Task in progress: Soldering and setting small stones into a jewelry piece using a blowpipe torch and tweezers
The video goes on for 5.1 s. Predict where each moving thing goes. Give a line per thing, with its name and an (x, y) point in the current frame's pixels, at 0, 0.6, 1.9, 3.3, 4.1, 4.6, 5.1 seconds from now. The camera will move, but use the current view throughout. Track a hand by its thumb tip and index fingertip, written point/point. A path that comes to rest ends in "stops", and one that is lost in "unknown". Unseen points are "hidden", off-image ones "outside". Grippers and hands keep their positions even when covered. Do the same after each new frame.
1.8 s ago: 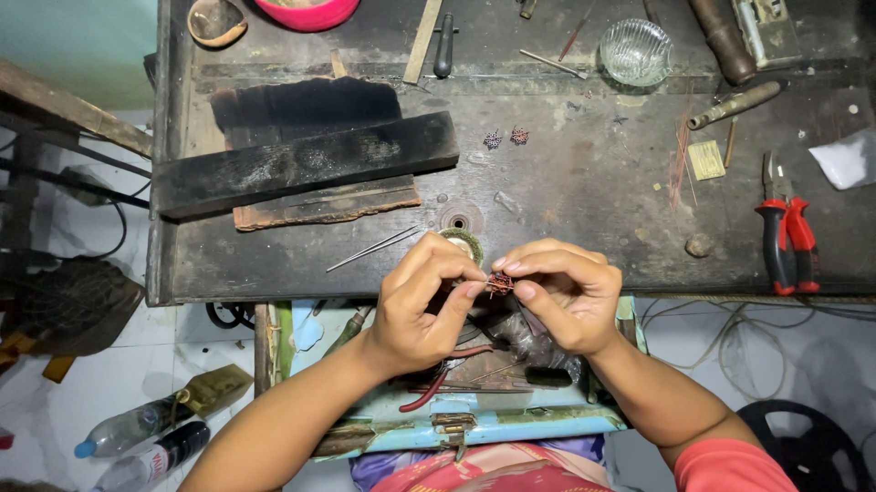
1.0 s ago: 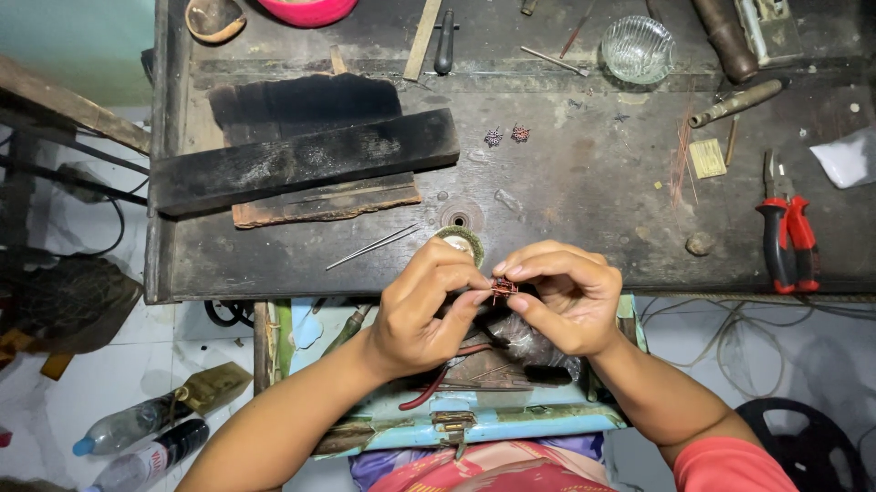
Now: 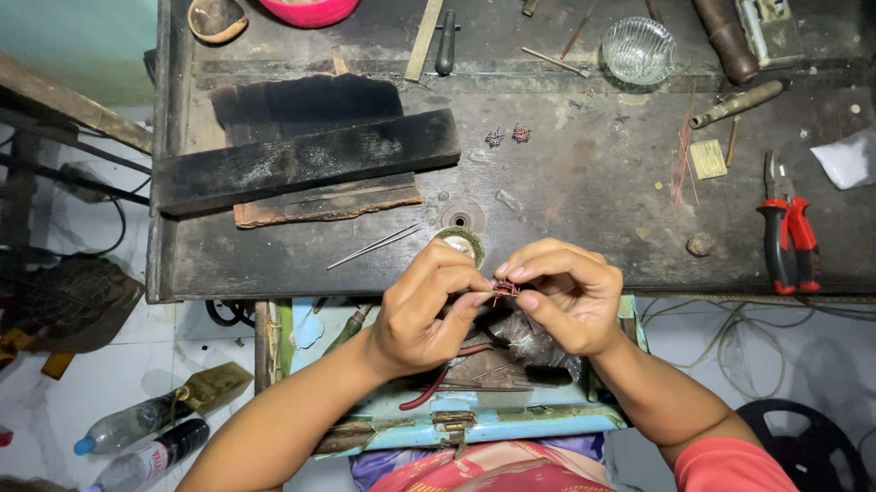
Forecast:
small copper wirework jewelry piece: (505, 288) (504, 287) (512, 277) (547, 263) (534, 273) stops
small pliers with thin red handles: (442, 370) (442, 370) (442, 370) (481, 297) (488, 292) stops
short thin metal wire: (494, 297) (493, 295) (491, 273) hidden hidden hidden hidden
left hand: (483, 287)/(490, 285) (483, 285)/(489, 283) (482, 293)/(458, 262) (496, 310)/(505, 267) stops
right hand: (513, 299)/(511, 281) (518, 296)/(509, 278) (520, 282)/(520, 269) (555, 277)/(569, 259) (539, 286)/(559, 272) (535, 283)/(551, 270) (535, 290)/(550, 266)

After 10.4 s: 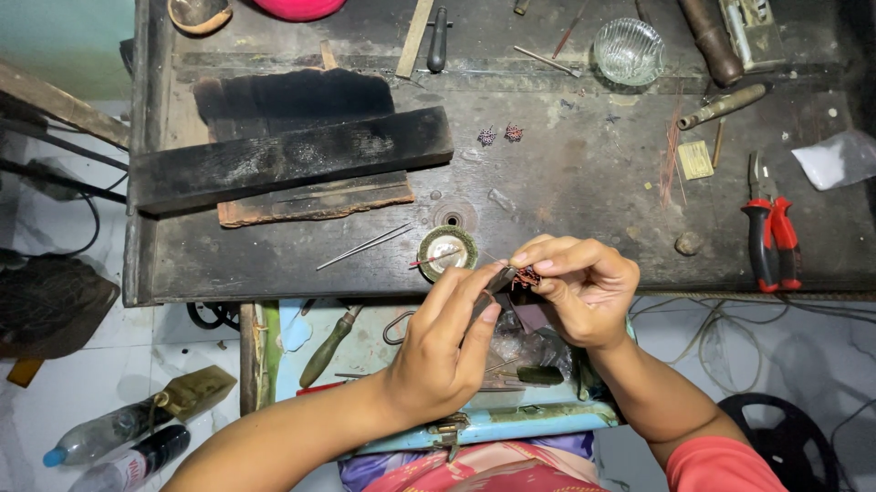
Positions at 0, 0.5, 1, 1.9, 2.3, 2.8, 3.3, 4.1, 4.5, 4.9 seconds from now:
small copper wirework jewelry piece: (527, 276) (528, 278) (528, 277) (527, 280) (518, 263) (497, 226) stops
small pliers with thin red handles: (485, 298) (485, 298) (485, 298) (485, 301) (470, 306) (443, 280) (440, 274) (476, 310) (476, 326) (477, 339)
short thin metal wire: hidden hidden hidden hidden (512, 283) hidden hidden (495, 294) (522, 315) (521, 334)
left hand: (491, 311)/(503, 266) (492, 312)/(504, 267) (492, 312)/(506, 267) (495, 312)/(505, 269) (493, 311)/(488, 266) (470, 280)/(468, 260) (467, 258)/(465, 267) (488, 299)/(490, 307) (506, 322)/(492, 333) (504, 330)/(487, 343)
right hand: (534, 288)/(547, 276) (536, 289)/(548, 277) (536, 289)/(550, 277) (535, 291)/(546, 279) (517, 301)/(535, 258) (493, 241)/(494, 217) (495, 242)/(497, 213) (500, 298)/(506, 295) (511, 324)/(533, 307) (509, 342)/(531, 324)

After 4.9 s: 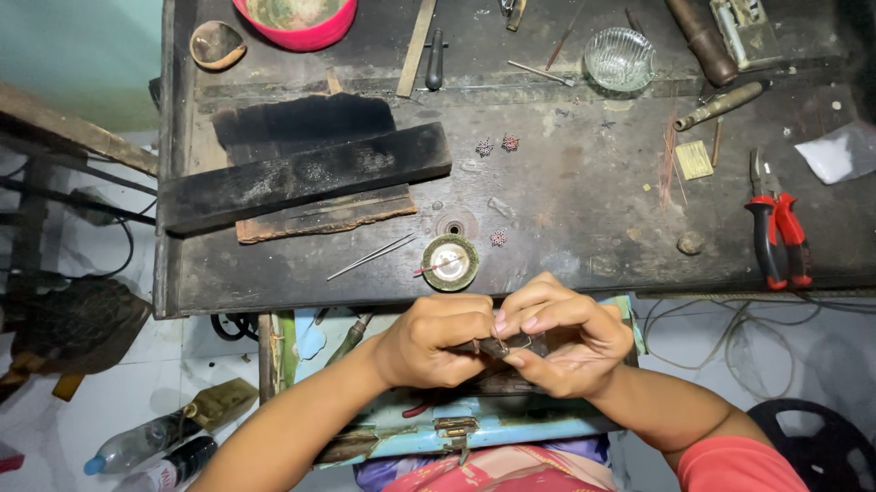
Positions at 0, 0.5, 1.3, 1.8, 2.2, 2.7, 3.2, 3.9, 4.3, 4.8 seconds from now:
small pliers with thin red handles: (475, 347) (470, 334) (465, 328) (465, 328) (464, 329) (463, 328) (463, 328) (464, 326) (475, 314) (473, 307)
short thin metal wire: (516, 342) (512, 328) (503, 319) (504, 319) (502, 321) (500, 320) (500, 320) (499, 314) (502, 285) (489, 282)
left hand: (501, 338)/(484, 351) (505, 346)/(486, 345) (491, 335)/(483, 352) (492, 328)/(489, 353) (488, 329)/(486, 354) (490, 328)/(487, 352) (490, 328)/(487, 355) (493, 322)/(489, 352) (496, 308)/(514, 317) (490, 304)/(498, 324)
right hand: (503, 350)/(525, 332) (503, 335)/(526, 322) (500, 327)/(519, 316) (502, 320)/(515, 316) (505, 325)/(520, 305) (505, 324)/(517, 318) (505, 324)/(515, 319) (506, 318)/(517, 311) (515, 295)/(531, 291) (492, 293)/(513, 287)

